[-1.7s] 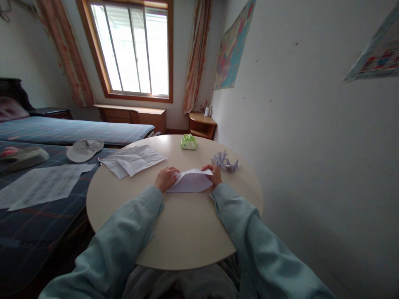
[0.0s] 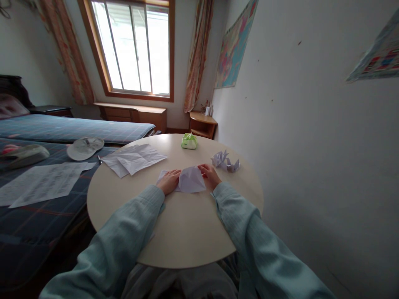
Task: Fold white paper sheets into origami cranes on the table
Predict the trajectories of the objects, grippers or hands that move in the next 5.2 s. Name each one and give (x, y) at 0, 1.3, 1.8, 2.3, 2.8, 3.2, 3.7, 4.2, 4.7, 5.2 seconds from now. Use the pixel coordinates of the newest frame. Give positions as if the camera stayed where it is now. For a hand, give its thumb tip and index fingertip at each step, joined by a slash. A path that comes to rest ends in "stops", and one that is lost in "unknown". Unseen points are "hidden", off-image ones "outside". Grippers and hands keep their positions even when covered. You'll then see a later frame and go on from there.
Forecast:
right hand: (199, 167)/(197, 169) (203, 169)/(198, 168) (189, 185)/(183, 182) (189, 185)/(185, 181) (188, 184)/(185, 179) (187, 184)/(186, 179) (192, 179)/(190, 176) (200, 165)/(200, 166) (194, 169)/(196, 167) (197, 174)/(200, 168)

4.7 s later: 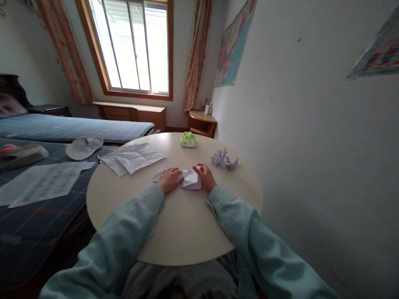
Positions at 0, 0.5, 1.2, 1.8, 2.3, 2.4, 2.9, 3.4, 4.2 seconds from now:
right hand: (193, 167)/(196, 165) (197, 172)/(199, 166) (200, 171)/(202, 165) (197, 175)/(196, 172) stops

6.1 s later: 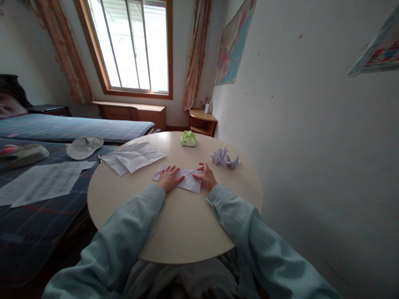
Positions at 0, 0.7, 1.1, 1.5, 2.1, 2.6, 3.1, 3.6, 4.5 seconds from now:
left hand: (184, 176)/(180, 169) (190, 184)/(188, 173) (187, 179)/(185, 170) (186, 179)/(185, 171) unknown
right hand: (193, 176)/(198, 164) (197, 167)/(199, 167) (193, 168)/(192, 169) (194, 166)/(193, 171) (194, 170)/(192, 172) stops

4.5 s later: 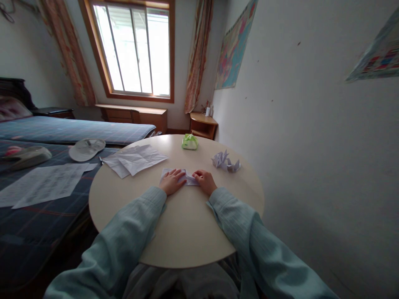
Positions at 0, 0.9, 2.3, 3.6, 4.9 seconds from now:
right hand: (194, 175)/(192, 177) (194, 175)/(192, 177) (190, 182)/(190, 176) stops

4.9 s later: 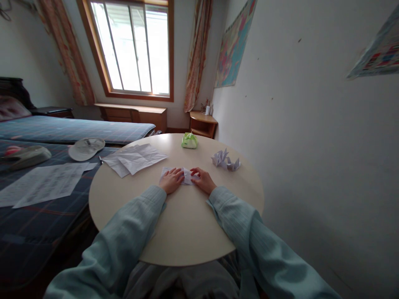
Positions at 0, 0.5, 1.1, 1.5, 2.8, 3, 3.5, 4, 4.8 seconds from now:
white paper sheet: (186, 176) (185, 173) (184, 170) (180, 167) (186, 166) (186, 166) (186, 167) stops
left hand: (184, 177)/(185, 173) (189, 185)/(189, 171) (184, 179)/(188, 170) (181, 173)/(184, 175) (184, 171)/(182, 178) (183, 171)/(182, 178) (185, 174)/(182, 180) (186, 174)/(188, 174) (183, 171)/(185, 173)
right hand: (192, 180)/(189, 172) (196, 174)/(193, 171) (198, 169)/(194, 167) (197, 172)/(195, 168) (191, 176)/(193, 167) (191, 176)/(195, 164) (192, 174)/(193, 172) (192, 174)/(193, 170) (192, 174)/(194, 168)

